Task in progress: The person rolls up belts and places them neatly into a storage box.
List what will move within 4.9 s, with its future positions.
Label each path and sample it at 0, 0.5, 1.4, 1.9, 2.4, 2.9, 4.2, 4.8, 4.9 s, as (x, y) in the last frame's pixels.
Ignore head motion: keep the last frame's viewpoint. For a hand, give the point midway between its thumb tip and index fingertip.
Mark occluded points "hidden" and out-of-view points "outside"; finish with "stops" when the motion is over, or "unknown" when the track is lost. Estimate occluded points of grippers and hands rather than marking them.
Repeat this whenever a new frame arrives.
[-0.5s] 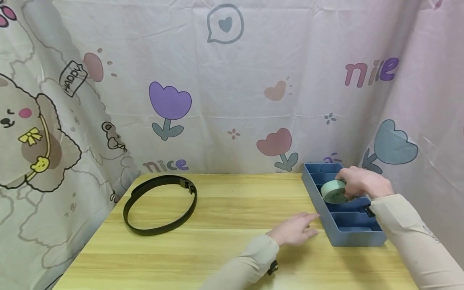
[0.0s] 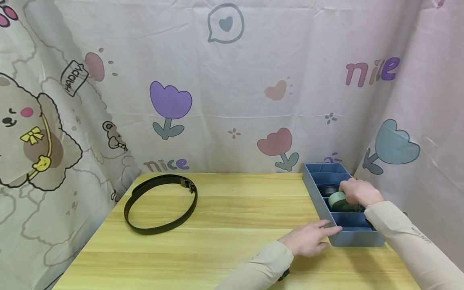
dark olive belt with metal buckle: (161, 204) (161, 204) (161, 204) (161, 204) (161, 204) (161, 204) (170, 204) (199, 204) (199, 204)
left hand: (335, 240) (334, 241) (334, 243) (306, 230) (260, 220) (218, 201) (200, 195) (227, 191) (224, 191)
right hand: (345, 200) (338, 204) (338, 198) (302, 199) (284, 210) (274, 217) (261, 227) (229, 224) (224, 225)

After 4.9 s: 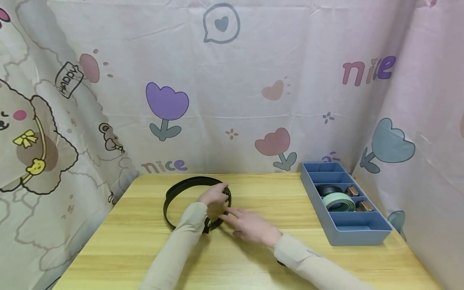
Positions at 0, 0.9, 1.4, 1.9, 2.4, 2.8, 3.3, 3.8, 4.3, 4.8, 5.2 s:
dark olive belt with metal buckle: (197, 205) (217, 204) (230, 205) (243, 205) (251, 198) (256, 199) (260, 198) stops
left hand: (223, 191) (180, 197) (196, 195) (210, 199) (207, 209) (220, 218) (216, 220) (221, 219) (226, 220) (235, 231) (238, 233)
right hand: (222, 226) (246, 214) (249, 212) (235, 236) (266, 218) (249, 214) (261, 207) (251, 212) (241, 226) (240, 230) (239, 233)

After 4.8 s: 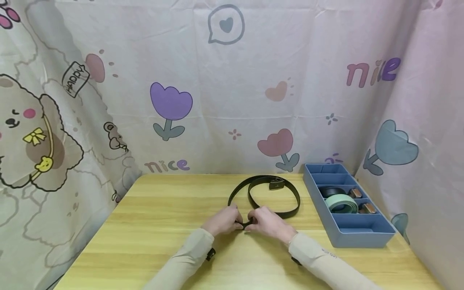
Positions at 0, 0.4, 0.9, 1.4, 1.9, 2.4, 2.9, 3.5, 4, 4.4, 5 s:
left hand: (237, 231) (240, 232) (244, 232) (248, 234) (245, 231) (247, 232) (247, 230) (249, 233) stops

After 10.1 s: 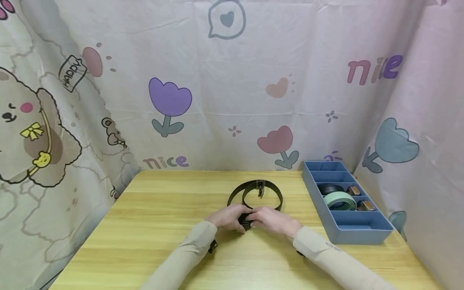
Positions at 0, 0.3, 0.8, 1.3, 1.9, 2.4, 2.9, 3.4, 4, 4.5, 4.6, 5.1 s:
dark olive belt with metal buckle: (255, 203) (255, 203) (254, 203) (253, 203) (254, 197) (249, 198) (251, 194) (250, 194) (251, 195) (254, 197) stops
left hand: (247, 227) (245, 229) (246, 227) (242, 225) (232, 226) (229, 226) (228, 227) (228, 227) (232, 230) (240, 231) stops
right hand: (243, 227) (243, 229) (243, 228) (251, 214) (282, 202) (262, 203) (282, 192) (279, 198) (257, 206) (240, 230) (239, 231) (244, 230)

